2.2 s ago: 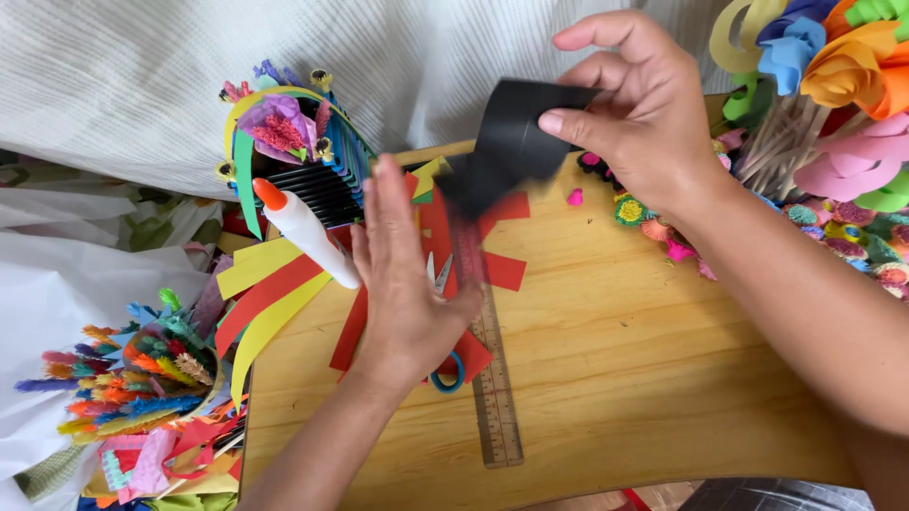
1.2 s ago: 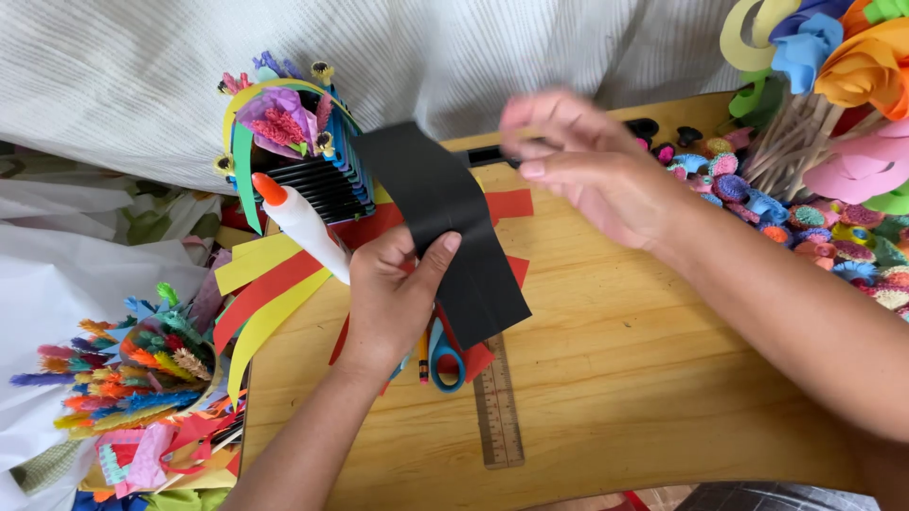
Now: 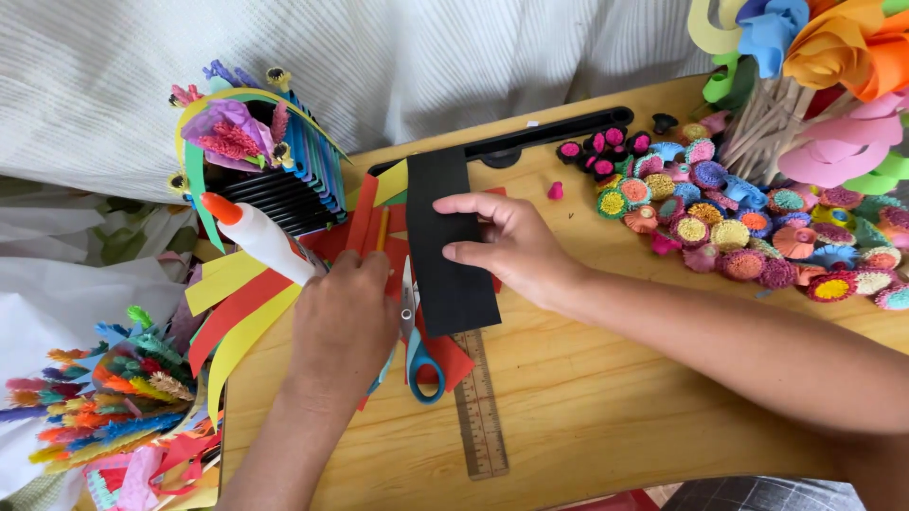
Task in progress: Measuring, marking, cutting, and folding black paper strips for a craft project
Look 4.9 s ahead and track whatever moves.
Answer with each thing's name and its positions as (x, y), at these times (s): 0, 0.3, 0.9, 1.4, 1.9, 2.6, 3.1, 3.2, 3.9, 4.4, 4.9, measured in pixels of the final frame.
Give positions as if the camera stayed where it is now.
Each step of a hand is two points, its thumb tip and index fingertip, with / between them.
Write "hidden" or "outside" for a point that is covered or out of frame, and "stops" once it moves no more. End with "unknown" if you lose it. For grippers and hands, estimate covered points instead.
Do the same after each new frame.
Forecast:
black paper strip: (452, 241) (451, 236) (477, 190) (453, 199) (417, 205) (440, 153) (501, 61) (506, 56) (506, 58) (479, 93) (477, 101)
blue-handled scissors: (408, 319) (416, 331) (416, 301) (432, 291) (451, 291) (464, 254) (456, 270) stops
left hand: (376, 299)/(377, 282) (414, 288)/(390, 282) (424, 290)/(397, 287) (445, 272)/(418, 269) (440, 299)/(409, 310) (462, 309)/(429, 245) (492, 325)/(455, 304) (498, 333)/(449, 308) (456, 336)/(463, 279) (465, 334)/(467, 256) (466, 333)/(464, 257)
right hand: (448, 256)/(439, 205) (446, 250)/(435, 212) (494, 197)/(484, 150) (466, 213)/(439, 198) (466, 217)/(433, 224) (502, 156)/(448, 183) (496, 149)/(510, 20) (499, 142)/(519, 6) (497, 157)/outside (478, 207)/(501, 36) (476, 210)/(496, 46)

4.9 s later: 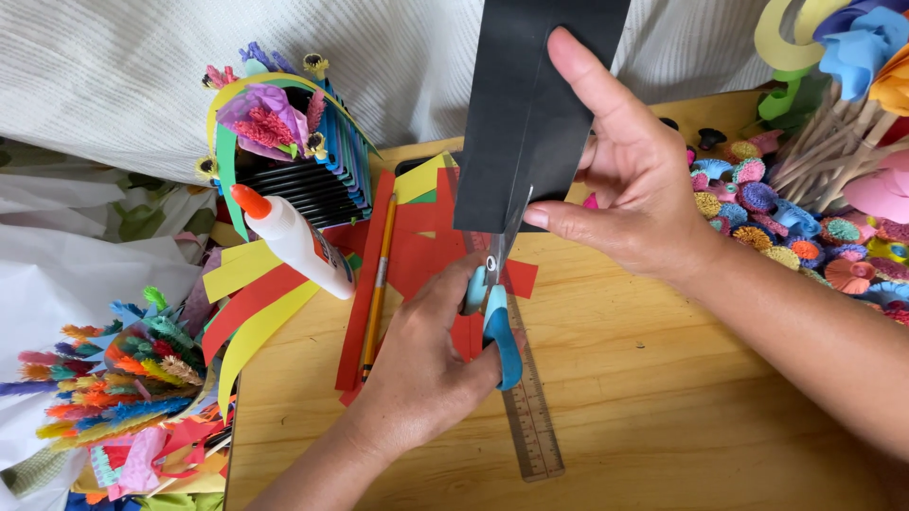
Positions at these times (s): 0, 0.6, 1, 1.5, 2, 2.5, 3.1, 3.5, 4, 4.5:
black paper strip: (537, 99) (536, 98) (536, 95) (534, 94) (533, 94) (548, 79) (523, 111) (521, 116) (518, 122) (515, 123)
blue-handled scissors: (493, 273) (494, 273) (495, 272) (496, 273) (498, 274) (500, 274) (499, 291) stops
left hand: (499, 341)/(502, 262) (500, 342)/(513, 254) (494, 341)/(514, 307) (517, 334)/(514, 304) (520, 333)/(511, 318) (497, 337)/(511, 321) (528, 338)/(500, 317) (523, 336)/(508, 314) stops
right hand: (523, 214)/(562, 43) (525, 216)/(563, 43) (523, 215)/(561, 42) (523, 215)/(557, 45) (522, 212)/(557, 47) (542, 195)/(548, 82) (528, 233)/(525, 87) (528, 232)/(522, 90) stops

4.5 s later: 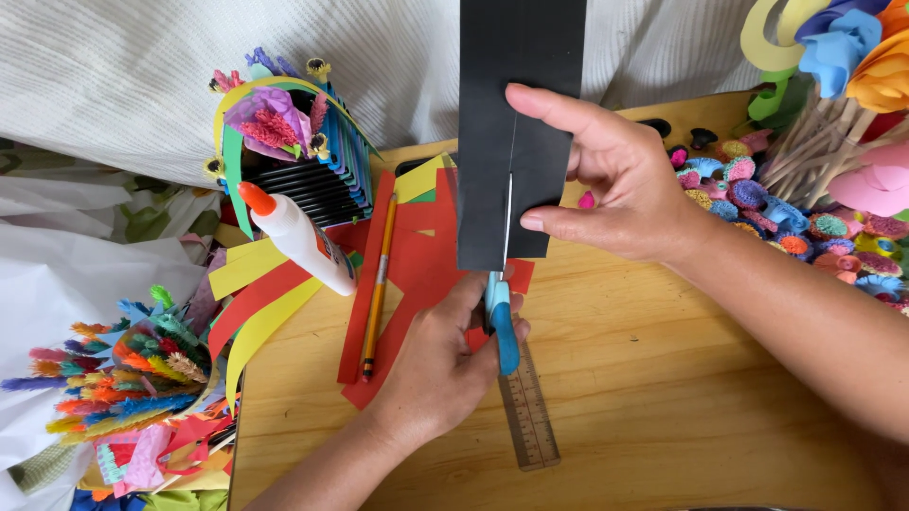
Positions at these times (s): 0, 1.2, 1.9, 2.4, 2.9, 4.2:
black paper strip: (514, 122) (525, 134) (525, 134) (509, 152) (510, 153) (504, 174)
right hand: (525, 223)/(515, 96) (528, 229)/(513, 112) (528, 220)/(516, 116) (521, 233)/(505, 124) stops

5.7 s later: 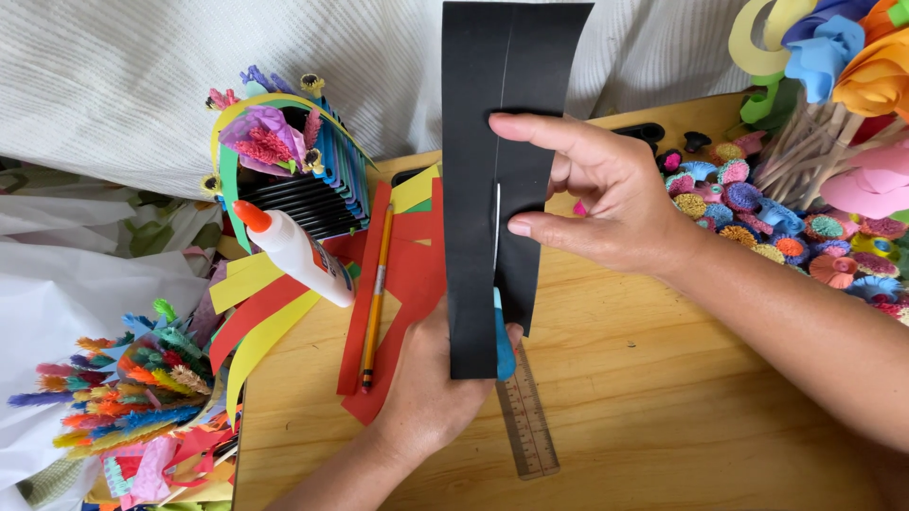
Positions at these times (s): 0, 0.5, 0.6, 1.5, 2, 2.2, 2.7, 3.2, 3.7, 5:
black paper strip: (498, 177) (511, 182) (510, 193) (499, 220) (499, 217) (498, 217) (516, 222) (540, 226) (526, 256) (529, 252)
blue-handled scissors: (498, 298) (505, 304) (506, 308) (496, 299) (497, 298) (497, 298) (503, 302) (520, 270) (495, 320) (496, 314)
left hand: (513, 335)/(496, 333) (505, 334)/(489, 321) (501, 327)/(492, 282) (496, 346)/(494, 336) (506, 329)/(491, 317) (506, 328)/(491, 315) (500, 346)/(496, 338) (491, 356)/(505, 302) (468, 368)/(478, 351) (494, 349)/(488, 349)
right hand: (508, 232)/(498, 126) (532, 199)/(517, 130) (534, 206)/(507, 134) (510, 221)/(495, 165) (512, 221)/(496, 161) (512, 222)/(496, 162) (550, 180)/(539, 129) (599, 158)/(576, 123) (583, 225)/(540, 186) (578, 218)/(541, 179)

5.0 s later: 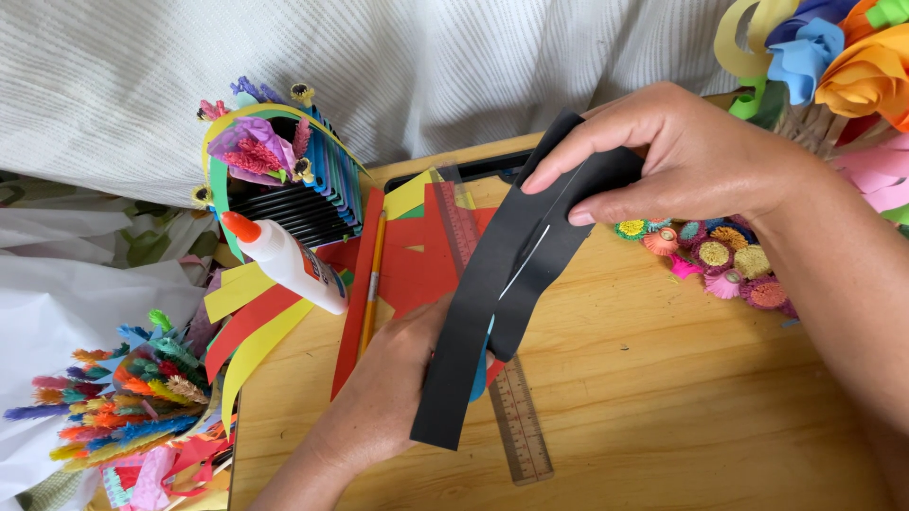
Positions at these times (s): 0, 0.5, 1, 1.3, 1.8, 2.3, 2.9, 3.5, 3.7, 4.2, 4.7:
black paper strip: (523, 258) (519, 261) (497, 274) (500, 271) (505, 269) (504, 267) (503, 274) (508, 275) (512, 275) (508, 284) (508, 284)
blue-handled scissors: (491, 321) (487, 320) (480, 325) (481, 322) (480, 322) (476, 321) (479, 320) (475, 320) (475, 320) (477, 357) (474, 354)
left hand: (489, 356)/(484, 357) (480, 362)/(486, 353) (467, 359)/(479, 333) (468, 363)/(476, 346) (469, 351)/(472, 348) (459, 357)/(470, 348) (470, 349)/(471, 342) (454, 353)/(463, 352) (454, 352)/(461, 350) (471, 353)/(474, 345) (476, 340)/(483, 330)
right hand: (572, 223)/(533, 185) (570, 226)/(531, 187) (543, 247)/(503, 214) (544, 244)/(505, 212) (544, 242)/(505, 212) (551, 222)/(512, 189) (539, 236)/(502, 204) (539, 232)/(501, 204) (551, 224)/(522, 201) (538, 243)/(505, 222) (538, 243)/(505, 221)

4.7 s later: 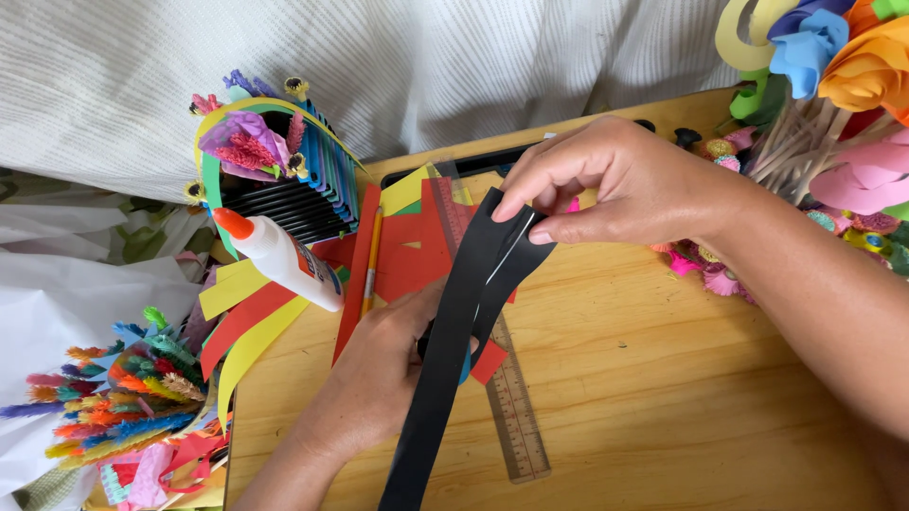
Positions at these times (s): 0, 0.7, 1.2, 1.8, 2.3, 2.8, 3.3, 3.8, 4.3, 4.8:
black paper strip: (504, 281) (503, 284) (491, 271) (520, 277) (517, 249) (594, 316) (623, 320) (633, 322) (651, 315) (580, 302)
black paper strip: hidden hidden (423, 300) (451, 209) (416, 231) stops
blue-handled scissors: (469, 352) (469, 354) (437, 335) (381, 220) (411, 272) (424, 283) (438, 287) (450, 295) (434, 353) (434, 353)
left hand: (471, 338)/(478, 328) (472, 340)/(481, 325) (431, 322)/(450, 312) (368, 285)/(348, 314) (356, 304)/(373, 309) (361, 312)/(382, 320) (387, 322)/(393, 320) (421, 322)/(411, 321) (533, 290)/(534, 291) (542, 283)/(549, 280)
right hand: (534, 239)/(501, 217) (527, 250)/(493, 226) (534, 218)/(496, 182) (560, 222)/(521, 165) (582, 188)/(551, 185) (698, 291)/(677, 276) (730, 333)/(695, 313) (751, 345)/(717, 327) (773, 338)/(742, 315) (595, 303)/(585, 273)

